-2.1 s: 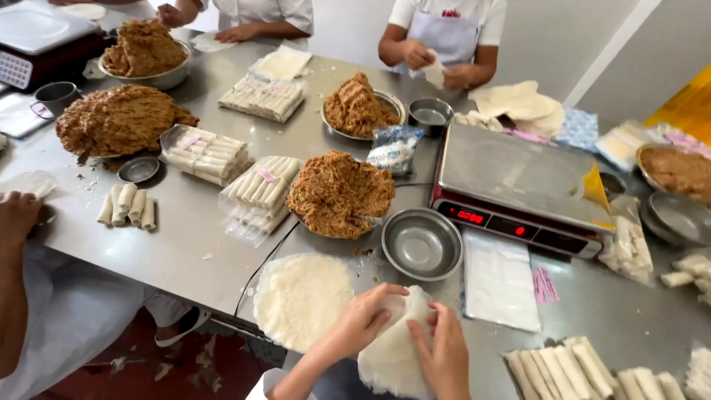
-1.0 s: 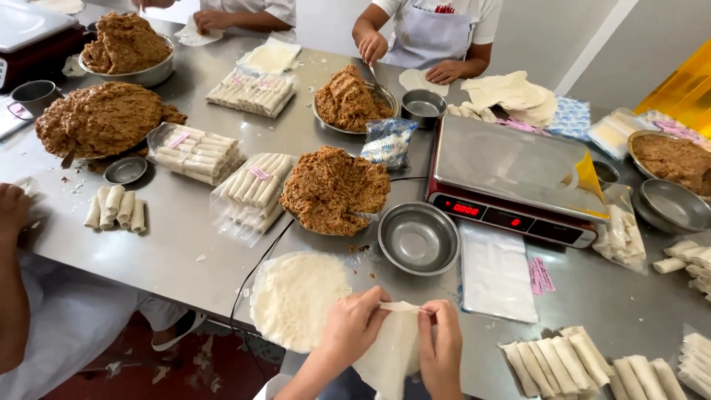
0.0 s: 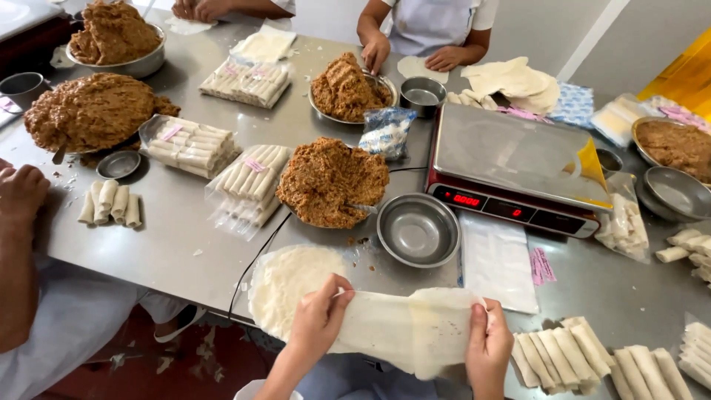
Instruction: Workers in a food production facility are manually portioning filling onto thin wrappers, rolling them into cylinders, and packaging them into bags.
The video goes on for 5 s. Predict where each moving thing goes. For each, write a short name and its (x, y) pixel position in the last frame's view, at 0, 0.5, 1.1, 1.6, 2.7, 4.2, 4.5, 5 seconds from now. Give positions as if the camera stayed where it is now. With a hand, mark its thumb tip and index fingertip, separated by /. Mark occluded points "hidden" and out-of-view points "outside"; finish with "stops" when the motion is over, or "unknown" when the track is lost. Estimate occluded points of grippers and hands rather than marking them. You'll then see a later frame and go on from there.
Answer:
thin round wrapper (spring roll): (435, 330) (473, 324) (414, 359) (400, 316) (389, 318) stops
thin round wrapper: (372, 324) (318, 306) (298, 294) stops
metal fork: (366, 208) (366, 208) (366, 208) (366, 208) (366, 208) (381, 157) (400, 165) (392, 182)
left hand: (348, 292)/(348, 297) (277, 271)/(279, 272) (391, 329)/(397, 329) (376, 339)/(393, 345) (375, 315)/(375, 295) stops
right hand: (480, 308)/(473, 309) (524, 311)/(521, 310) (454, 327)/(448, 327) (449, 322)/(438, 316) (393, 305)/(410, 276) (416, 158)/(407, 165) (438, 166)/(432, 173) (406, 196)/(402, 188)

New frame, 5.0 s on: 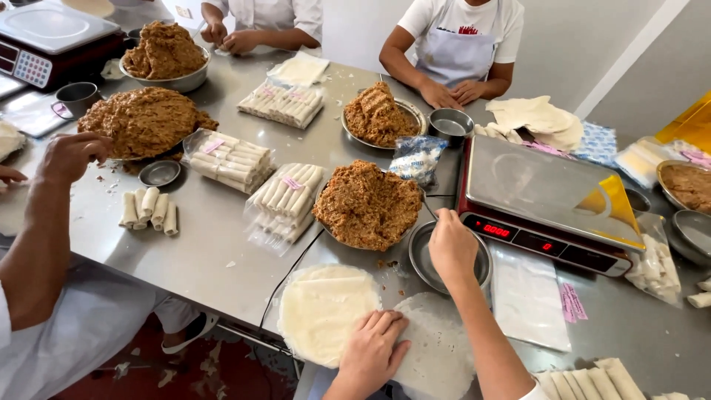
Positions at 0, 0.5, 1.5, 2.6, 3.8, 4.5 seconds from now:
metal fork: (429, 208) (388, 212) (413, 197) (406, 219) (423, 225) (476, 371)
small portion of brown filling: hidden hidden hidden hidden (382, 217) (433, 361)
left hand: (410, 340)/(407, 322) (410, 342)/(405, 322) (411, 341)/(407, 321) (411, 341)/(407, 322) (408, 390)/(412, 379) (410, 384)/(408, 376)
right hand: (442, 222)/(438, 214) (399, 237)/(396, 233) (429, 210)/(418, 198) (426, 223)/(420, 224) (431, 228)/(437, 233) (496, 373)/(499, 378)

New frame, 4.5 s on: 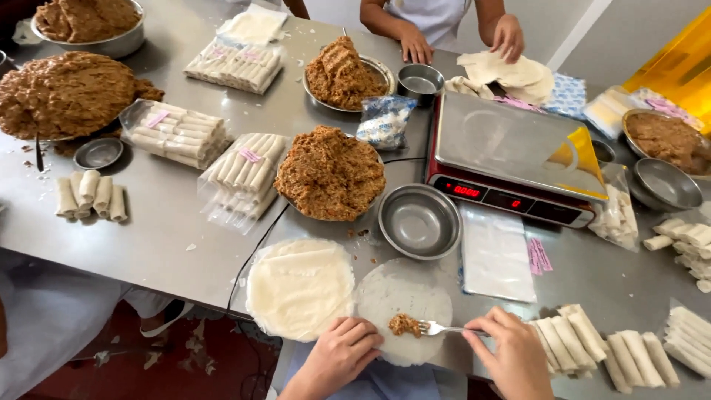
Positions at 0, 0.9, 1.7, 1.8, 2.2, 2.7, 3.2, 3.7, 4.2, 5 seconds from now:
metal fork: (447, 329) (447, 324) (434, 333) (438, 316) (429, 322) (435, 322) (438, 307) (425, 323) (409, 250) (376, 208)
left hand: (382, 348)/(380, 341) (382, 348)/(381, 343) (382, 346)/(382, 341) (382, 346)/(382, 341) (382, 347)/(382, 342) (382, 347)/(382, 342) (382, 347)/(383, 340) (380, 346)/(381, 341) (375, 353)/(376, 344) (390, 299)/(386, 297)
right hand: (465, 330)/(467, 334) (469, 333)/(475, 337) (451, 341)/(453, 345) (459, 331)/(461, 332) (450, 333)/(456, 331) (460, 331)/(465, 329) (460, 320)/(465, 324) (445, 332)/(449, 325) (439, 264)/(433, 255) (415, 318)/(418, 301)

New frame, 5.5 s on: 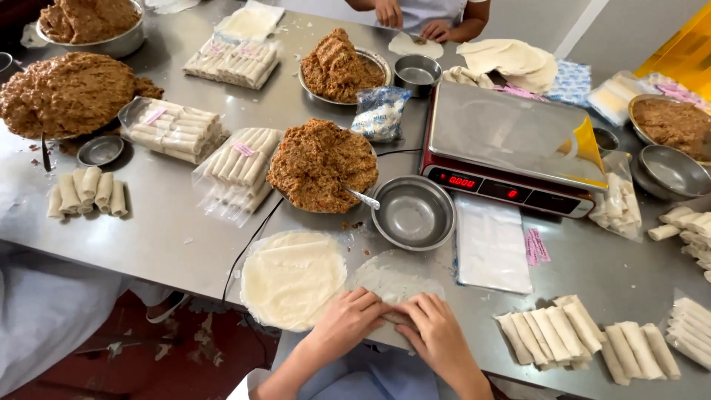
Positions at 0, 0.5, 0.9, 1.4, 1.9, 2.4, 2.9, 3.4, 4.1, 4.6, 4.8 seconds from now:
thin round wrapper (spring roll): (397, 291) (400, 292) (398, 296) (400, 289) (399, 283) (400, 284) (400, 282) (401, 276) (404, 278) (405, 273) (401, 290)
left hand: (385, 320)/(387, 309) (381, 307)/(384, 292) (363, 311)/(376, 293) (391, 317)/(402, 306) (390, 309)/(395, 301) (392, 287)/(391, 290) (386, 282)/(392, 285) (389, 278)/(392, 275) (397, 279)/(396, 276) (396, 276)/(402, 263) (391, 294)/(397, 282)
right hand: (394, 324)/(394, 308) (409, 321)/(414, 298) (422, 327)/(420, 299) (397, 317)/(406, 295) (397, 315)/(394, 302) (395, 302)/(401, 292) (410, 289)/(411, 288) (411, 281)/(410, 274) (407, 279)/(408, 276) (407, 277)/(409, 271) (406, 301)/(408, 284)

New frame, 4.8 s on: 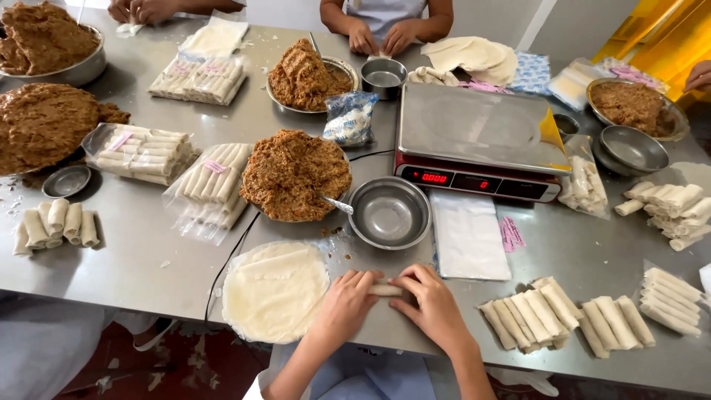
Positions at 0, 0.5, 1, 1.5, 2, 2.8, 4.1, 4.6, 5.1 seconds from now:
thin round wrapper (spring roll): (384, 290) (400, 308) (413, 311) (413, 317) (419, 325) (550, 309) hidden hidden hidden
thin round wrapper: (276, 291) (276, 291) (276, 291) (276, 291) (276, 291) (277, 288) (379, 326) (382, 303) (383, 302)
left hand: (376, 295)/(380, 283) (400, 316)/(399, 305) (410, 314)/(420, 318) (407, 315)/(415, 331) (415, 322)/(424, 287) (332, 296)/(332, 276) (364, 304)/(358, 282) (354, 287)/(359, 265) (366, 342)/(373, 344)
right hand: (390, 300)/(390, 283) (398, 309)/(406, 298) (417, 316)/(422, 311) (414, 322)/(422, 312) (415, 330)/(418, 308) (538, 341)/(542, 335) (404, 306)/(401, 281) (421, 289)/(407, 283) (365, 253)/(374, 219)

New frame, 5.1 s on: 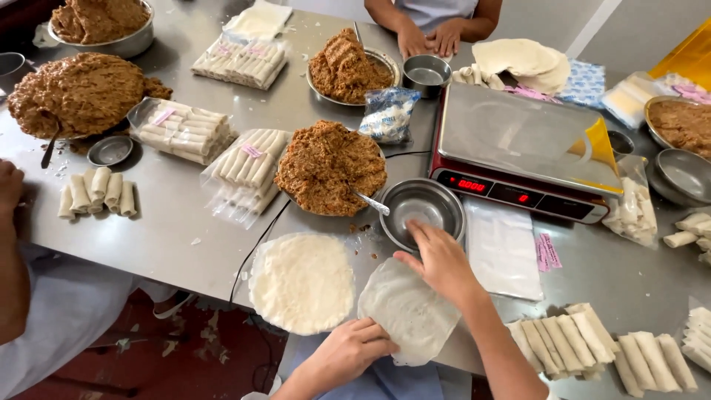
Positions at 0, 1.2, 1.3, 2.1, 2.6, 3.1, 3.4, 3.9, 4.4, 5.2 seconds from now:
metal fork: (374, 203) (374, 203) (374, 203) (374, 203) (360, 196) (388, 150) (378, 165) (384, 162) (376, 167) (412, 207)
small portion of brown filling: hidden hidden hidden hidden hidden hidden hidden hidden (343, 166) (377, 197)
left hand: (389, 346)/(395, 349) (379, 306)/(383, 292) (377, 305)/(378, 296) (371, 296)/(367, 302) (374, 294)/(368, 299) (375, 297)/(369, 299) stops
right hand: (395, 255)/(407, 222) (433, 261)/(435, 244) (414, 250)/(422, 230) (427, 294)/(432, 270) (368, 197)/(368, 205) (428, 155)/(416, 163) (398, 170)/(395, 174) (402, 163)/(407, 164) (393, 170)/(394, 174) (432, 214)/(430, 217)

